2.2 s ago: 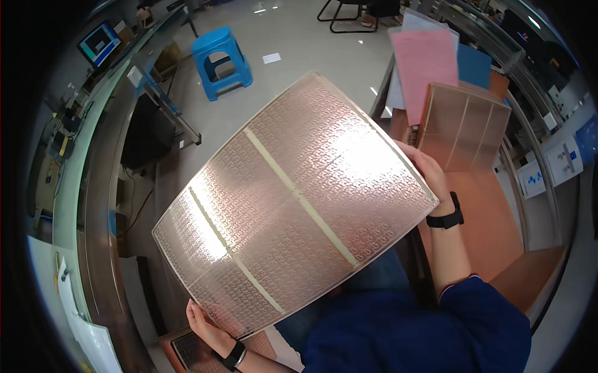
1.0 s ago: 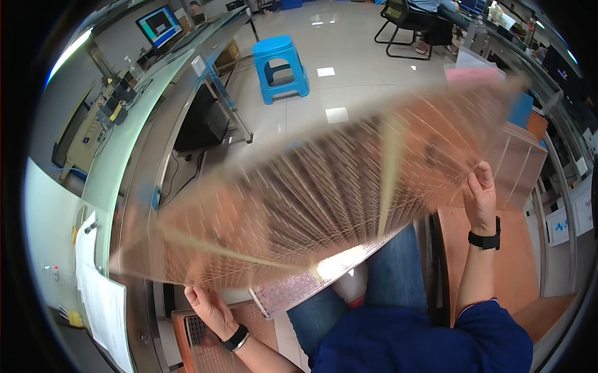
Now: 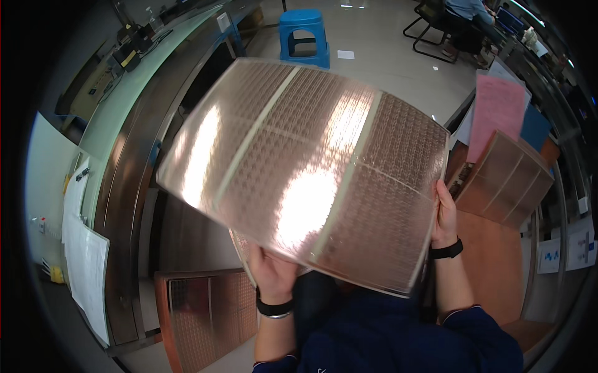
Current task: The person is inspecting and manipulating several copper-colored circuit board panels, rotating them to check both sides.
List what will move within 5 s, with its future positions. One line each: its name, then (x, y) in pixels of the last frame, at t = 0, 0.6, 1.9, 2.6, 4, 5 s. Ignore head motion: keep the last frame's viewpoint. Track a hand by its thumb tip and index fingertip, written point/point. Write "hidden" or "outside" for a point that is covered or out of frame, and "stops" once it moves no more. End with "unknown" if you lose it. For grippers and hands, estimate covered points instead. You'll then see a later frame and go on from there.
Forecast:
copper circuit board panel: (306, 163) (322, 162) (341, 147) (345, 158) (348, 198) (364, 223)
left hand: (245, 238)/(264, 213) (264, 238)/(265, 220) (228, 250)/(244, 225) (222, 241)/(223, 236) (214, 245)/(213, 239) (221, 240)/(212, 220)
right hand: (440, 180)/(436, 192) (462, 189)/(444, 183) (432, 177)/(424, 159) (498, 182)/(490, 164) (471, 183)/(455, 176) (483, 167)/(470, 158)

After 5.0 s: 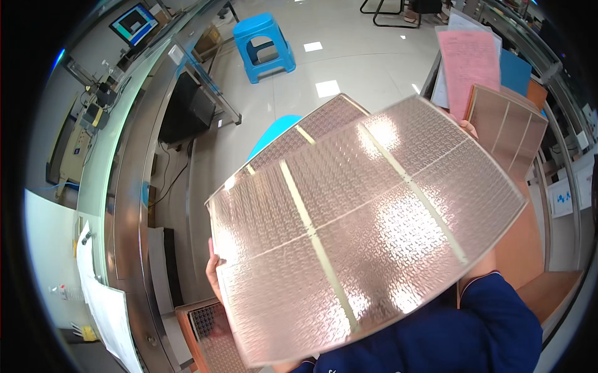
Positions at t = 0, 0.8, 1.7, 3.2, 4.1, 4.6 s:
copper circuit board panel: (360, 214) (357, 205) (400, 95) (502, 135) stops
copper circuit board panel: (313, 129) (313, 129) (313, 129) (313, 129) (309, 187) (300, 196)
left hand: (224, 265)/(212, 249) (235, 259)/(225, 243) (292, 254)/(279, 218) (253, 246)/(248, 234) (239, 269)/(233, 260) (237, 267)/(232, 257)
right hand: (469, 128)/(453, 122) (463, 140)/(442, 133) (497, 183)/(493, 152) (442, 146)/(442, 135) (402, 157)/(402, 143) (404, 155)/(403, 139)

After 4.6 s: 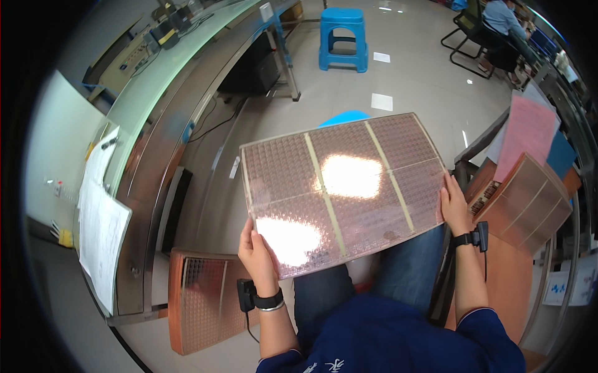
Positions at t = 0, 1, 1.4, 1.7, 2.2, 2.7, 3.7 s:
copper circuit board panel: (346, 188) (360, 159) (335, 150) (364, 174) (366, 183) (367, 184) (400, 151)
left hand: (256, 232)/(254, 221) (233, 227)/(248, 197) (310, 222)/(310, 202) (302, 215)/(305, 196) (298, 209)/(303, 194) (290, 217)/(285, 201) (261, 225)/(287, 205)
right hand: (444, 189)/(448, 174) (483, 201)/(469, 192) (473, 203)/(463, 198) (479, 188)/(460, 181) (466, 201)/(455, 184) (467, 206)/(450, 190) (486, 186)/(482, 176)

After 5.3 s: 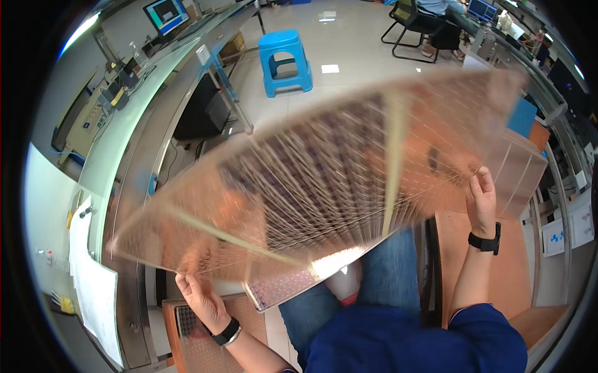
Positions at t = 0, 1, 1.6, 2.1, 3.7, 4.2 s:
copper circuit board panel: (313, 191) (304, 189) (316, 189) (324, 202) (347, 179) (340, 208)
left hand: (188, 273)/(188, 265) (233, 260)/(242, 239) (262, 258)/(258, 237) (251, 260)/(254, 244) (234, 266)/(239, 253) (213, 271)/(216, 260)
right hand: (471, 177)/(468, 165) (434, 187)/(420, 178) (453, 173)/(428, 165) (414, 186)/(398, 184) (472, 181)/(456, 163) (463, 170)/(448, 158)

